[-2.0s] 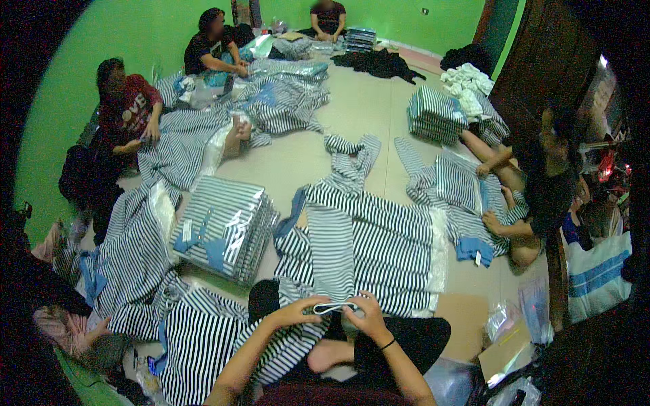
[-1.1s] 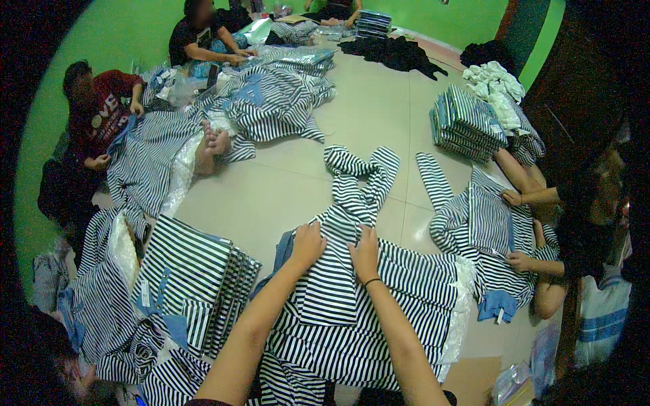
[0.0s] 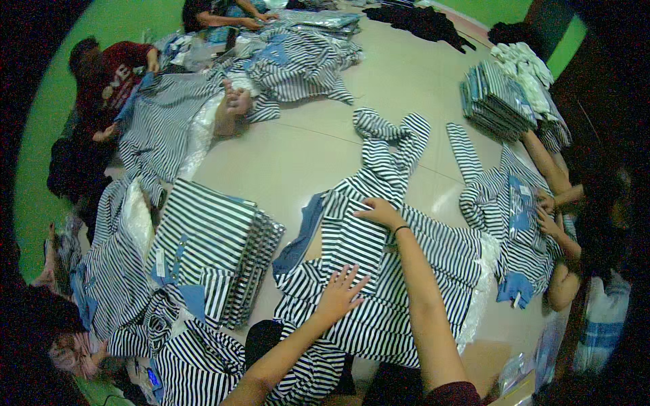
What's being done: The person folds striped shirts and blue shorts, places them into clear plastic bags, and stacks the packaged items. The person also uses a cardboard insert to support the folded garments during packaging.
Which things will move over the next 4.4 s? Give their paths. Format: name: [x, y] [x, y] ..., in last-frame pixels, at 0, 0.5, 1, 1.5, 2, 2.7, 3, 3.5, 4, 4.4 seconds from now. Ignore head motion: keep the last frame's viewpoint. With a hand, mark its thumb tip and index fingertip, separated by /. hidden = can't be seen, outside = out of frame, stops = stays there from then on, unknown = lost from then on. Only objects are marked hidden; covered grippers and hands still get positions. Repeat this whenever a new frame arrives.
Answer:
striped shirt with denim collar and lace hem: [371, 272] [388, 277] [389, 270] [342, 259] [338, 253] [333, 250] [332, 252] [332, 251] [342, 254] [342, 259]
left hand: [364, 299]/[369, 276] [391, 327]/[396, 318] [444, 337]/[447, 331] [328, 300]/[319, 286] [317, 291]/[319, 296] [313, 284]/[304, 275] [298, 287]/[290, 274] [342, 279]/[344, 256] [370, 234]/[376, 210] [352, 218]/[352, 201]
right hand: [355, 214]/[360, 207] [458, 263]/[464, 256] [476, 260]/[479, 255] [365, 203]/[362, 202] [367, 216]/[370, 207] [373, 240]/[370, 223] [367, 215]/[373, 212] [350, 228]/[359, 206] [337, 310]/[324, 305] [327, 297]/[321, 293]

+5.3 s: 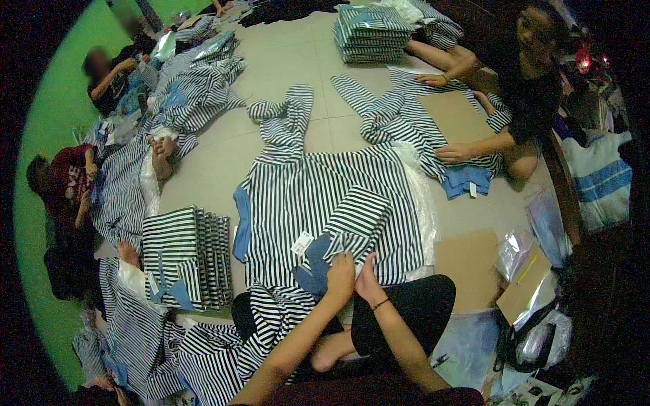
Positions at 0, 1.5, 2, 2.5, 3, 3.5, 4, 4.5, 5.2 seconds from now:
striped shirt with denim collar and lace hem: [343, 235] [347, 293] [349, 322] [360, 331] [363, 288] [394, 282] [383, 285] [366, 296] [430, 254]
left hand: [352, 265]/[349, 257] [351, 333]/[357, 313] [344, 327]/[279, 287] [301, 267]/[310, 260] [288, 265]/[266, 248] [333, 349]/[333, 340] [347, 346]/[355, 321] [359, 350]/[334, 298] [326, 315]/[320, 294]
right hand: [369, 253]/[350, 252] [366, 326]/[363, 297] [366, 348]/[362, 314] [378, 350]/[371, 322] [375, 328]/[371, 304] [395, 312]/[389, 294] [400, 310]/[397, 296] [391, 320]/[386, 295] [438, 294]/[422, 289]

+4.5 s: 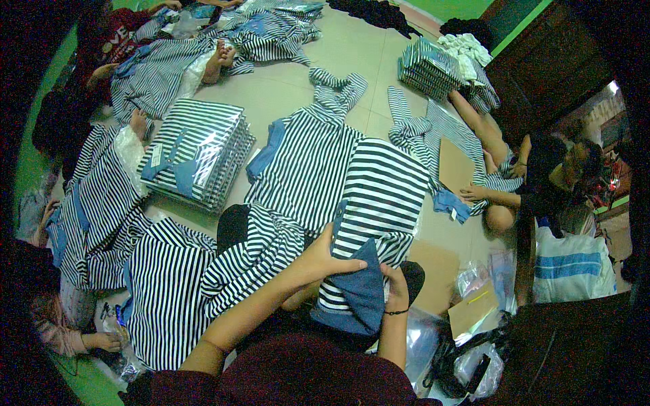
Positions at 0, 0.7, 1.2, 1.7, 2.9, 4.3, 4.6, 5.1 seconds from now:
striped shirt with denim collar and lace hem: [372, 233] [425, 226] [430, 244] [370, 245] [413, 271] [411, 270] [380, 248] [380, 245]
clear plastic bag: [421, 345] [421, 345] [421, 345] [421, 345] [421, 345] [358, 196] [343, 147] [320, 160]
left hand: [364, 266]/[348, 223] [341, 230]/[333, 219] [353, 267]/[351, 273] [328, 271]/[336, 260] [318, 312]/[315, 313] [348, 161]/[351, 156] [295, 129]/[301, 121] [350, 199]/[348, 194]
right hand: [378, 269]/[376, 250] [420, 262]/[408, 254] [423, 279]/[412, 270] [376, 276]/[370, 268] [402, 314]/[396, 301] [403, 302]/[399, 294] [382, 274]/[381, 266] [387, 264]/[380, 263]

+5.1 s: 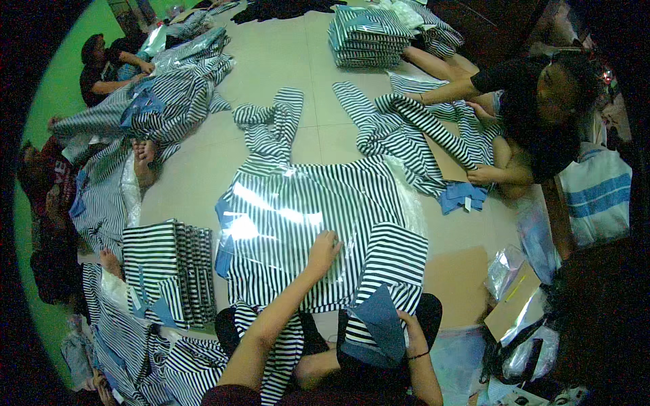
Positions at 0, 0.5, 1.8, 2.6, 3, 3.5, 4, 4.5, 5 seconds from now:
striped shirt with denim collar and lace hem: [384, 292] [368, 272] [364, 291] [326, 250] [335, 238] [333, 241] [339, 242] [333, 246] [320, 250]
clear plastic bag: [284, 218] [280, 220] [361, 217] [323, 219] [320, 227] [323, 227] [329, 235] [330, 239] [316, 236]
left hand: [336, 243]/[332, 238] [332, 240]/[331, 240] [328, 317]/[318, 283] [304, 270]/[306, 266] [315, 269]/[318, 266] [321, 269]/[325, 267] [314, 268]/[324, 264] [313, 276]/[304, 270] [296, 262]/[270, 253]
right hand: [397, 314]/[391, 312] [380, 293]/[377, 284] [384, 326]/[385, 302] [338, 271]/[344, 261] [343, 267]/[355, 234] [342, 269]/[350, 236] [331, 269]/[336, 251] [344, 279]/[363, 257] [340, 262]/[349, 238]

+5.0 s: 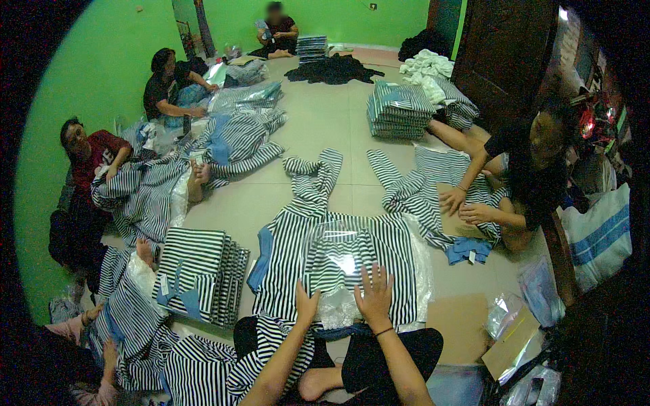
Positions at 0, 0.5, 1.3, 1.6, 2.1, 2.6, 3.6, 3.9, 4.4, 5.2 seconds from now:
striped shirt with denim collar and lace hem: [341, 281] [346, 280] [343, 278] [344, 276] [347, 239] [350, 270] [349, 263] [351, 261] [351, 259] [350, 256]
clear plastic bag: [340, 269] [345, 268] [343, 273] [345, 271] [345, 245] [349, 280] [349, 260] [351, 259] stops
left hand: [318, 291]/[297, 281] [317, 276]/[303, 273] [296, 304]/[296, 305] [298, 306]/[300, 308] [256, 210]/[267, 209] [266, 177]/[274, 179] [335, 297]/[336, 293] [337, 309]/[334, 307] [353, 318]/[344, 299] [351, 331]/[349, 312]
right hand: [357, 290]/[367, 270] [381, 279]/[380, 283] [384, 315]/[383, 318] [385, 309]/[385, 304] [428, 243]/[422, 244] [457, 207]/[450, 204] [347, 320]/[346, 308] [348, 298]/[346, 282] [350, 294]/[348, 286] [351, 293]/[347, 277]

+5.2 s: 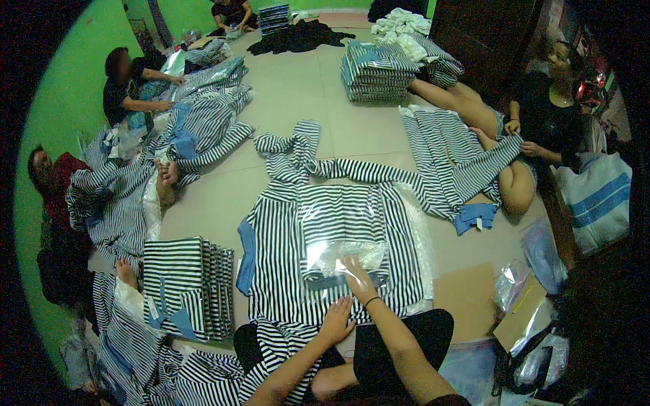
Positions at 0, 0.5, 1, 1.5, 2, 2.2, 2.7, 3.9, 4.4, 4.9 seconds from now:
left hand: [355, 319]/[350, 299] [313, 282]/[303, 268] [318, 268]/[307, 255] [321, 219]/[307, 202] [346, 302]/[345, 292] [345, 296]/[344, 286] [340, 289]/[339, 285] [362, 285]/[360, 280] [364, 287]/[361, 282] [364, 290]/[360, 287]
right hand: [349, 277]/[342, 261] [356, 295]/[360, 278] [367, 264]/[378, 247] [359, 211]/[373, 195] [363, 294]/[364, 295] [353, 310]/[354, 302] [350, 308]/[355, 292] [347, 214]/[352, 202] [346, 214]/[354, 201] [343, 222]/[354, 207]

